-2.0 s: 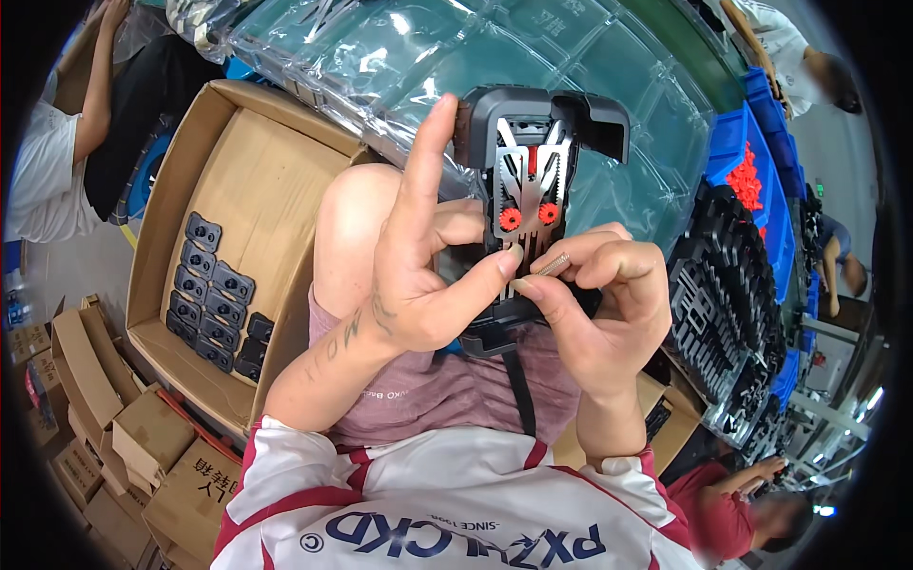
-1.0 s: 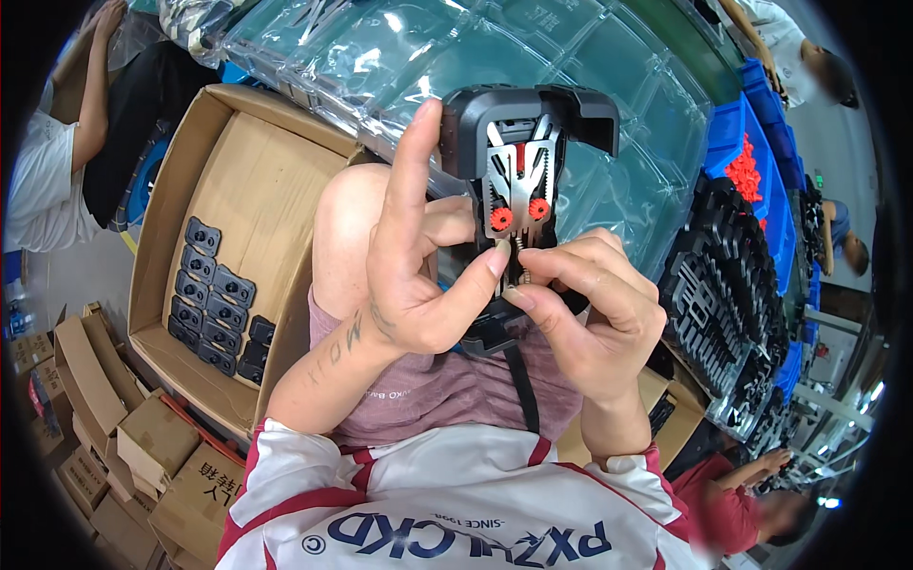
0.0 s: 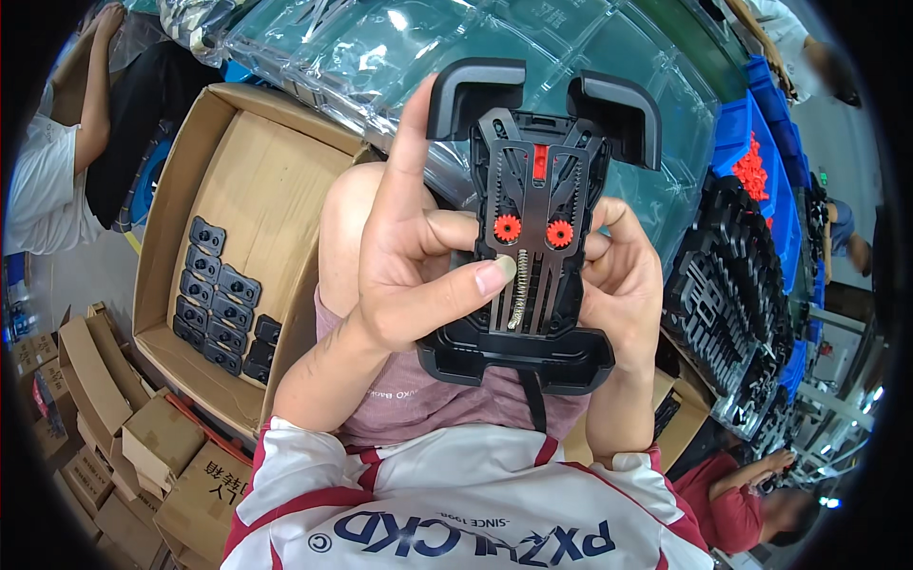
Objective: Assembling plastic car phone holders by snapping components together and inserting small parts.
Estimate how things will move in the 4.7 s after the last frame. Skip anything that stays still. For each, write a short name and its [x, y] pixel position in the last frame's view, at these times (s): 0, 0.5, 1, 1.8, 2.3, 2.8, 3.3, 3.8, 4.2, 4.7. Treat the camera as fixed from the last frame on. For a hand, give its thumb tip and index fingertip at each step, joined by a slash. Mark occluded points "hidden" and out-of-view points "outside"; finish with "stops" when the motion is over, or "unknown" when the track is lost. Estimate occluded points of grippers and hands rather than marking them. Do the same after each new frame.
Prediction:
black phone holder assembly with red gears: [534, 228] [535, 220] [536, 218] [539, 220] [537, 224] [477, 234] [551, 337] [578, 304] [566, 321] [528, 336]
small metal coil spring: [521, 289] [528, 278] [530, 273] [534, 270] [534, 274] [467, 293] [523, 323] [569, 347] [549, 365] [520, 366]
small metal coil spring: hidden [639, 262] [563, 277] [548, 270] [546, 273] [476, 292] [532, 322] [578, 347] [561, 364] [531, 366]
left hand: [488, 272]/[410, 106] [492, 267]/[419, 100] [511, 263]/[426, 98] [522, 262]/[432, 101] [487, 266]/[433, 120] [473, 270]/[450, 113] [548, 368]/[521, 224] [554, 339]/[513, 198] [511, 344]/[481, 218] [502, 349]/[517, 282]
right hand: [553, 286]/[578, 219] [615, 278]/[664, 192] [564, 293]/[583, 246] [559, 300]/[552, 266] [589, 304]/[592, 271] [644, 398]/[653, 385] [646, 409]/[652, 412] [650, 399]/[666, 387] [689, 406]/[687, 396] [642, 396]/[662, 373]

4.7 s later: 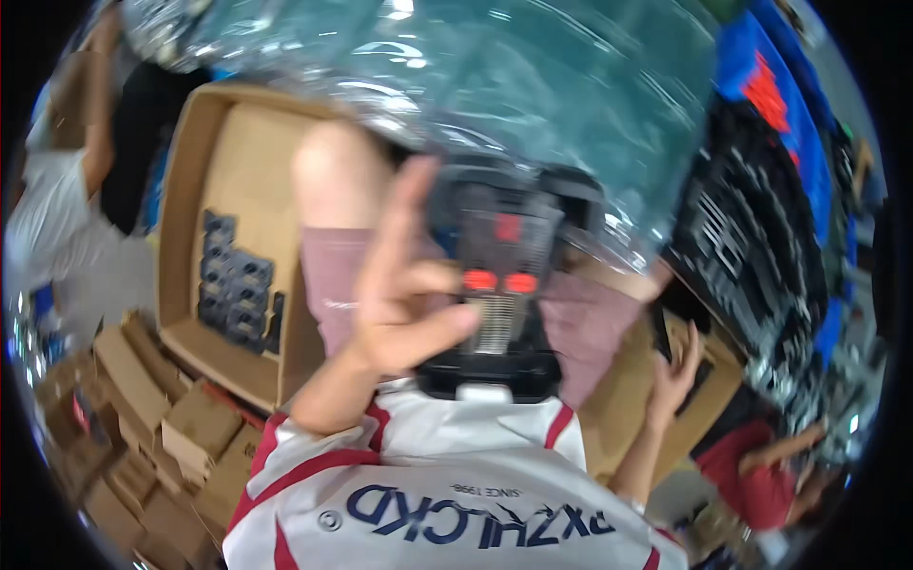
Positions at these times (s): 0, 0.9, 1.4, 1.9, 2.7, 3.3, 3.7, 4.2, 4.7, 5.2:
black phone holder assembly with red gears: [501, 281] [419, 273] [418, 261] [457, 221] [452, 274] [524, 322] [513, 327] [439, 282] [442, 258] [455, 254]
small metal coil spring: [498, 317] [442, 319] [449, 310] [490, 271] hidden hidden hidden hidden hidden hidden
small metal coil spring: [510, 316] [453, 320] [458, 310] [501, 266] hidden hidden hidden hidden hidden hidden
black plastic cover plate: [673, 325] [672, 324] [663, 326] [675, 369] [583, 328] [524, 311] [484, 300] [436, 286] [443, 264] [456, 264]
left hand: [476, 298]/[480, 220] [424, 298]/[369, 164] [428, 297]/[369, 163] [467, 269]/[399, 173] [463, 296]/[462, 266] [503, 351]/[494, 271] [482, 328]/[469, 263] [427, 317]/[429, 248] [428, 288]/[430, 216] [434, 294]/[437, 233]
right hand: [666, 358]/[688, 332] [654, 339]/[715, 319] [630, 317]/[683, 303] [599, 359]/[703, 303] [507, 307]/[563, 232] [514, 306]/[536, 239] [510, 302]/[516, 249] [466, 321]/[496, 321] [476, 302]/[512, 304] [476, 334]/[507, 311]

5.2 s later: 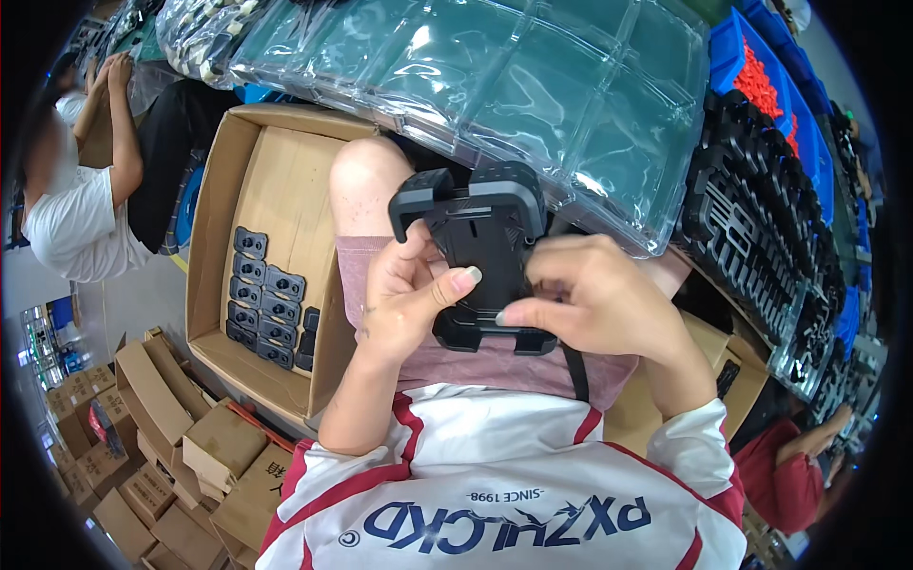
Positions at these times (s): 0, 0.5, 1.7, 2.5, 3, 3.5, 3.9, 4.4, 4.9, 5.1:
black phone holder assembly with red gears: [482, 259] [553, 307] [349, 266] [419, 237] outside hidden hidden hidden hidden hidden
black plastic holder base plate: [284, 284] [284, 284] [284, 284] [284, 284] [284, 284] [284, 284] [289, 285] [284, 268] [452, 251] [496, 262]
red plastic button: hidden hidden hidden hidden hidden hidden hidden hidden [489, 238] [506, 252]
left hand: [466, 287]/[466, 232] [536, 308]/[524, 253] [365, 270]/[256, 198] [455, 284]/[310, 133] [461, 356]/[476, 291] [322, 287]/[315, 270] [292, 288]/[283, 282] [280, 273]/[286, 240] [433, 256]/[469, 209] [486, 302]/[499, 234]
right hand: [507, 321]/[534, 299] [512, 323]/[539, 268] [387, 372]/[389, 216] [492, 369]/[492, 156] outside [709, 31]/[702, 26] [706, 14]/[693, 5] [786, 71]/[773, 51] [501, 260]/[495, 223] [507, 265]/[521, 207]

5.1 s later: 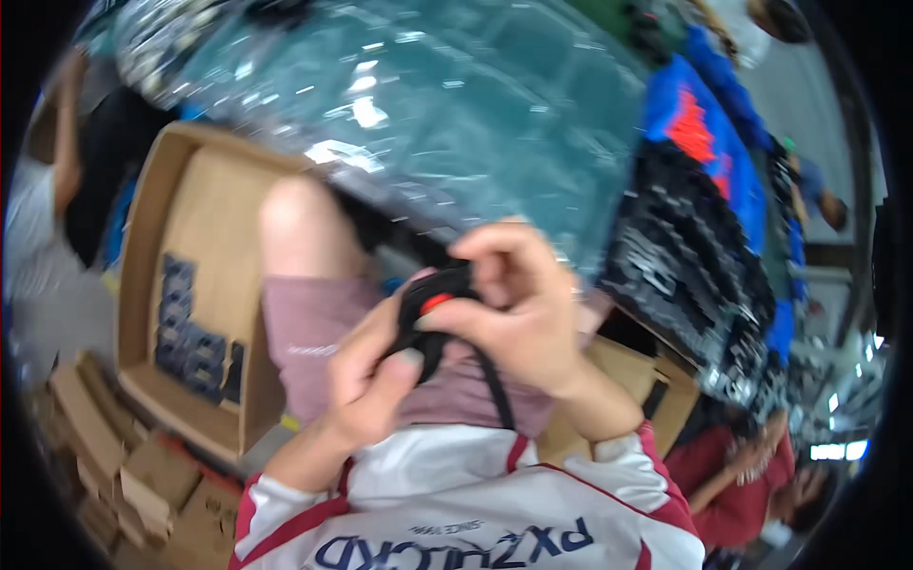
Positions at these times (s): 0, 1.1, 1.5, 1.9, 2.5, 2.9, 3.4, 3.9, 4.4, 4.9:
black plastic holder base plate: [428, 316] [473, 308] [432, 294] [448, 310] [471, 327] [460, 330] [448, 337] [442, 309] [458, 290] [198, 44]
red plastic button: [437, 304] [478, 281] [437, 263] [452, 283] [482, 304] [472, 304] [458, 320] [439, 283] [460, 268] [192, 13]
black corner clamp with toothed metal arm: hidden hidden [757, 370] [746, 351] [558, 308] [509, 303] [490, 328] [471, 288] [505, 283] outside
left hand: [418, 352]/[430, 285] [456, 319]/[465, 262] [415, 309]/[429, 249] [436, 323]/[450, 265] [444, 330]/[464, 285] [433, 335]/[458, 293] [446, 337]/[445, 297] [442, 311]/[448, 282] [458, 298]/[454, 271] [205, 29]/[208, 28]
right hand: [437, 316]/[453, 261] [732, 361]/[745, 353] [752, 373]/[763, 371] [751, 351]/[761, 345] [591, 321]/[590, 265] [532, 320]/[539, 270] [564, 353]/[581, 313] [727, 334]/[731, 332] [745, 358]/[747, 355] [752, 370]/[752, 366]

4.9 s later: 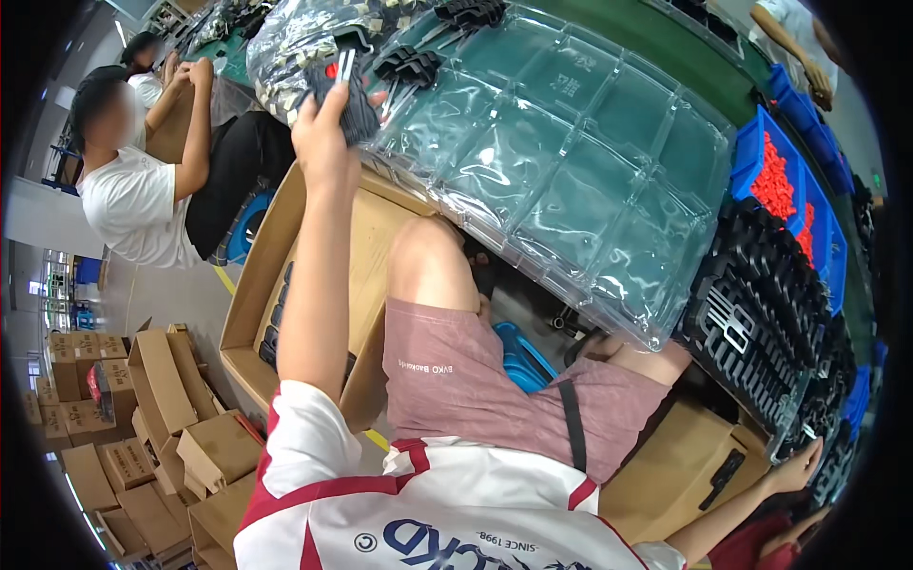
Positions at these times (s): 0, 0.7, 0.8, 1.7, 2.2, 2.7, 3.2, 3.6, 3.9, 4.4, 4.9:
black plastic holder base plate: [340, 97] [441, 195] [507, 271] [539, 395] [541, 399] [542, 397] [552, 398] [555, 394] [561, 357] [546, 323] [555, 313]
red plastic button: [331, 70] [443, 148] [515, 236] [571, 377] [569, 375] [569, 375] [580, 377] [572, 380] [578, 323] [557, 282] [560, 262]
black corner clamp with toothed metal arm: [349, 48] [494, 128] [570, 230] [603, 387] [604, 389] [604, 388] [614, 391] [615, 351] [614, 320] [592, 264] [598, 233]
black corner clamp with toothed metal arm: hidden [536, 209] [582, 309] [594, 327] [563, 344] [563, 343] [575, 345] [559, 353] [565, 294] [534, 246] [531, 219]
black bottom clamp with slotted metal plate: [725, 319] [725, 319] [725, 319] hidden hidden hidden hidden hidden [727, 316] [693, 342] [568, 342]
left hand: [346, 86]/[347, 84] [449, 193]/[453, 150] [507, 283]/[515, 232] [522, 405]/[547, 379] [520, 409]/[551, 383] [542, 408]/[551, 388] [546, 407]/[556, 391] [558, 385]/[559, 388] [557, 338]/[527, 365] [544, 297]/[545, 325] [546, 274]/[554, 303]
right hand: [817, 443]/[818, 440] [762, 388]/[773, 369] [701, 369]/[708, 339] [637, 317]/[622, 286] [589, 348]/[579, 318] [589, 351]/[576, 319] [589, 353]/[576, 303] [588, 367]/[593, 310] [719, 325]/[739, 298] [669, 398]/[709, 376] [575, 410]/[579, 404]

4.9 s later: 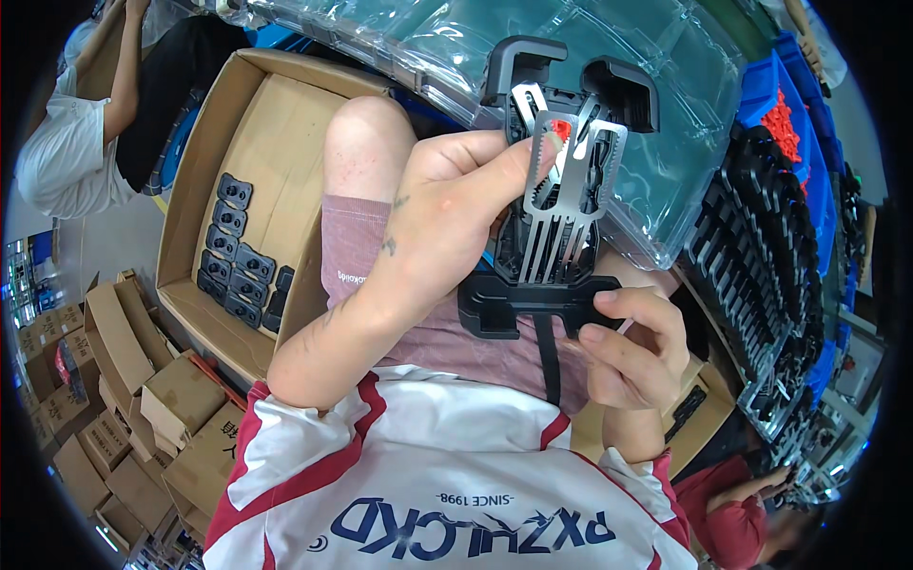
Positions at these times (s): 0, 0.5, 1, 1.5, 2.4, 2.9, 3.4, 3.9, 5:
black plastic holder base plate: [552, 199] [565, 191] [540, 205] [580, 283] [619, 261] [535, 259] [516, 269] [559, 242] [554, 263]
red plastic button: [561, 130] [576, 135] [547, 157] [590, 235] [627, 215] [539, 202] [521, 214] [568, 193] [572, 210]
black corner clamp with toothed metal arm: [618, 97] [640, 109] [608, 128] [650, 227] [683, 204] [594, 172] [580, 186] [638, 159] [617, 170]
black corner clamp with toothed metal arm: [522, 68] [538, 73] [493, 107] [544, 182] [577, 144] [475, 138] [458, 155] [526, 132] [539, 148]
black bottom clamp with slotted metal plate: [553, 245] [555, 245] [533, 258] [570, 337] [607, 323] [536, 322] [517, 332] [546, 311] [532, 346]
small red plastic gear: hidden hidden hidden hidden hidden hidden hidden [795, 225] [521, 280]
left hand: [540, 144]/[549, 186] [535, 200]/[556, 186] [522, 283]/[545, 213] [528, 345]/[576, 236] [552, 319]/[503, 92] [505, 319]/[442, 107] [483, 326]/[425, 131] [513, 309]/[465, 126] [508, 315]/[462, 133]
right hand: [569, 336]/[578, 329] [573, 333]/[578, 326] [575, 348]/[591, 324] [579, 301]/[612, 206] [636, 315]/[662, 174] [798, 181]/[795, 174] [829, 192]/[825, 182] [797, 228]/[795, 201] [516, 298]/[531, 263]

